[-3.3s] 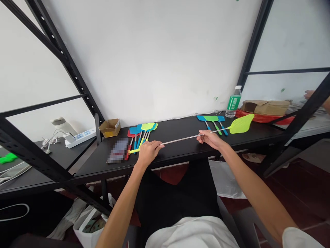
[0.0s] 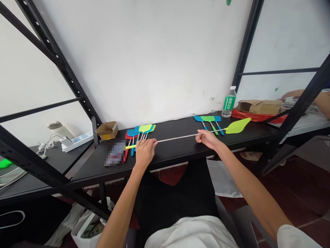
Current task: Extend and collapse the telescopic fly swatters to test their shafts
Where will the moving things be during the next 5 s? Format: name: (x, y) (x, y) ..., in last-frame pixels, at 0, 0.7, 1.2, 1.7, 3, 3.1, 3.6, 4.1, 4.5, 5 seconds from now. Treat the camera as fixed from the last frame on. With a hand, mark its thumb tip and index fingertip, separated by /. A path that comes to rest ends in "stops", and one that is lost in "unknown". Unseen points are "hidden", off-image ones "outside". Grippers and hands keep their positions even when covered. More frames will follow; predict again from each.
yellow-green telescopic fly swatter: (188, 136) (186, 136) (186, 136) (187, 135) (187, 136) (187, 136) (188, 130) (181, 136) (180, 139) (181, 137)
left hand: (156, 143)/(156, 142) (153, 143)/(155, 145) (155, 143)/(156, 143) (156, 143)/(156, 140) (152, 142)/(154, 143) (151, 142)/(153, 144) (155, 144)/(156, 141) (152, 142)/(154, 145) (154, 145)/(152, 151) (150, 139)/(145, 148)

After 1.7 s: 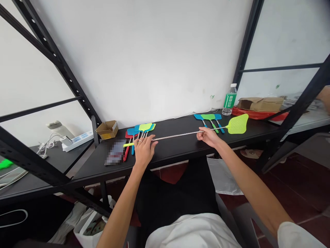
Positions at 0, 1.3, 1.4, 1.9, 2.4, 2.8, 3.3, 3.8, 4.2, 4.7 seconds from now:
yellow-green telescopic fly swatter: (187, 134) (187, 134) (187, 134) (188, 129) (181, 135) (180, 138) (181, 136) (185, 134) stops
left hand: (156, 142)/(156, 139) (152, 141)/(154, 141) (151, 141)/(153, 143) (155, 143)/(156, 140) (152, 140)/(154, 144) (154, 144)/(152, 150) (150, 138)/(145, 147) (152, 139)/(152, 142) (151, 137)/(149, 145) (148, 137)/(146, 145)

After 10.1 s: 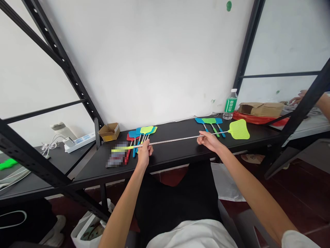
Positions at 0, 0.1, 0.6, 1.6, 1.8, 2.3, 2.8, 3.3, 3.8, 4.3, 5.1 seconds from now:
yellow-green telescopic fly swatter: (182, 139) (182, 139) (191, 137) (194, 136) (191, 135) (199, 130) (217, 128) (220, 129) (211, 128) (195, 128) (189, 132)
left hand: (149, 139)/(147, 150) (148, 139)/(146, 149) (142, 138)/(143, 147) (144, 137)/(144, 148) (142, 138)/(142, 149) (142, 139)/(143, 148) (142, 139)/(142, 149) (144, 139)/(143, 150) (143, 140)/(142, 151) (138, 141)/(138, 151) (137, 141)/(138, 151)
right hand: (199, 131)/(203, 140) (199, 132)/(201, 141) (202, 132)/(200, 138) (207, 131)/(203, 135) (215, 123)/(210, 125) (234, 111)/(234, 112) (255, 113)/(258, 106) (262, 115)/(287, 101) (245, 113)/(276, 100) unknown

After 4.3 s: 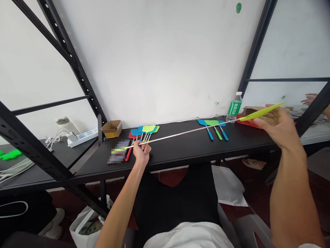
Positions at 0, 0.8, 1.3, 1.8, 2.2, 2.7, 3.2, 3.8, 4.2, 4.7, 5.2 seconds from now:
yellow-green telescopic fly swatter: (199, 130) (192, 132) (187, 134) (180, 135) (176, 135) (174, 136) (183, 137) (182, 141) (180, 142) (174, 141) (172, 142)

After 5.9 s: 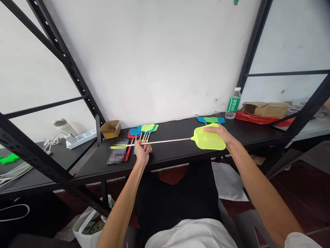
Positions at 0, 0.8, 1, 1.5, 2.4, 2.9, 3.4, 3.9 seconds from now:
yellow-green telescopic fly swatter: (169, 141) (167, 141) (164, 142) (162, 142) (161, 137) (160, 143) (158, 141) (157, 140)
left hand: (141, 138)/(142, 148) (143, 139)/(143, 149) (143, 139)/(143, 149) (144, 138)/(145, 148) (149, 134)/(152, 143) (150, 137)/(149, 146) (151, 135)/(149, 145) (152, 134)/(151, 146)
right hand: (203, 129)/(203, 130) (200, 130)/(201, 130) (197, 131)/(198, 132) (191, 132)/(193, 133) (188, 127)/(187, 130) (188, 130)/(189, 130) (186, 128)/(186, 129) (186, 126)/(185, 128)

